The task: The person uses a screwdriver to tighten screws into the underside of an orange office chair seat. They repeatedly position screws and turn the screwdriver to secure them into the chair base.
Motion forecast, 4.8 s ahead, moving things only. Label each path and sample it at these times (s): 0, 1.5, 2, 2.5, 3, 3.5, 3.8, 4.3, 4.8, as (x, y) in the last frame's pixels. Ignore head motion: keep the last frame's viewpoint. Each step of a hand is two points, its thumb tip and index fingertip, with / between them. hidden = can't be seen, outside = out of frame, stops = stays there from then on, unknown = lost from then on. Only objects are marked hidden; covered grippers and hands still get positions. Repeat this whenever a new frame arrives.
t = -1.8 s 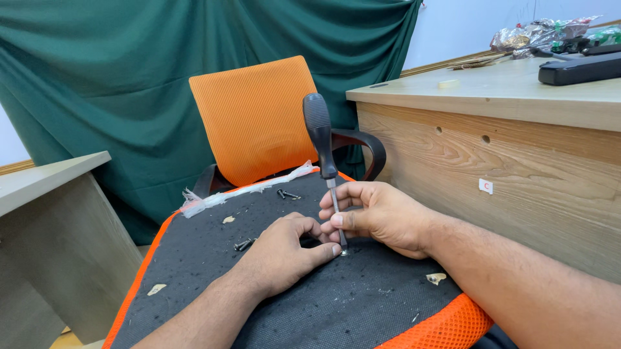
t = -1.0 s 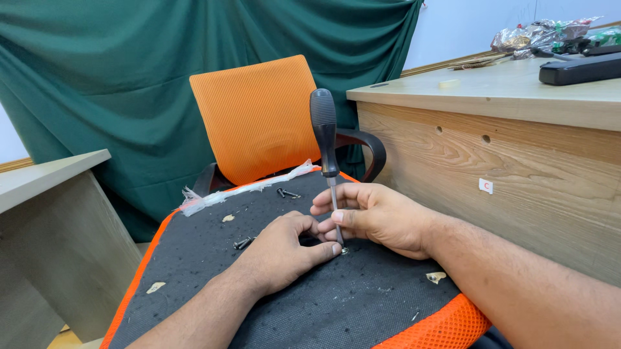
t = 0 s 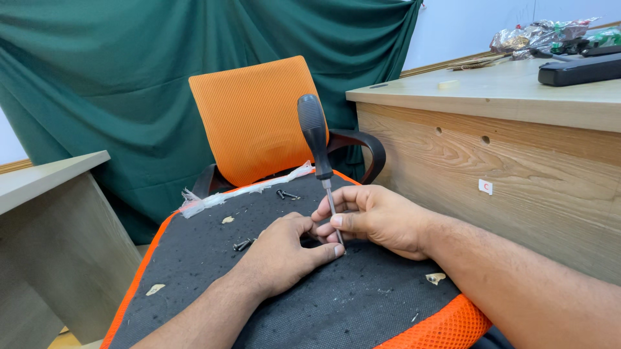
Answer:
black-handled screwdriver: (323, 172) (327, 171) (333, 170) (338, 172) (321, 166) (327, 164) (332, 165) (339, 164) (337, 166)
right hand: (330, 220)/(317, 214) (330, 219)/(328, 215) (333, 209)/(328, 207) (328, 216)/(322, 215) (324, 174)/(308, 190) (319, 167)/(317, 166) (335, 158)/(316, 159) (345, 151)/(323, 153) (338, 164)/(322, 164)

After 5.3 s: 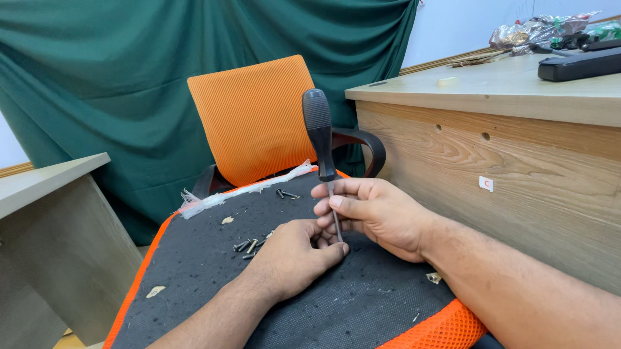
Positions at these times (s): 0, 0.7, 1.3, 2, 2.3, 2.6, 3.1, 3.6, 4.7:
right hand: (332, 197)/(316, 195) (332, 213)/(325, 209) (330, 215)/(325, 213) (332, 211)/(318, 209) (329, 217)/(327, 215) (334, 210)/(321, 205) (330, 212)/(317, 207) (330, 211)/(321, 206) (330, 217)/(325, 213)

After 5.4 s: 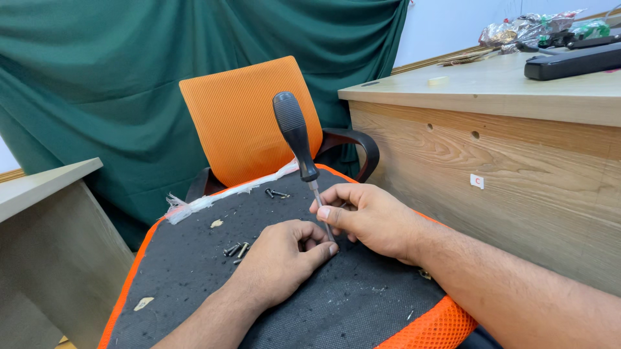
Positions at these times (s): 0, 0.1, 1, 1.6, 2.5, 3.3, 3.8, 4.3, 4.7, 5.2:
black-handled screwdriver: (308, 171) (307, 170) (313, 168) (319, 168) (321, 166) (322, 166) (321, 167) (323, 167) (313, 169) (320, 167)
right hand: (318, 212)/(312, 214) (318, 215)/(316, 216) (319, 213)/(318, 218) (321, 206)/(317, 215) (324, 211)/(328, 212) (326, 206)/(316, 205) (327, 204)/(318, 207) (323, 209)/(317, 209) (323, 210)/(322, 214) (323, 208)/(323, 212)

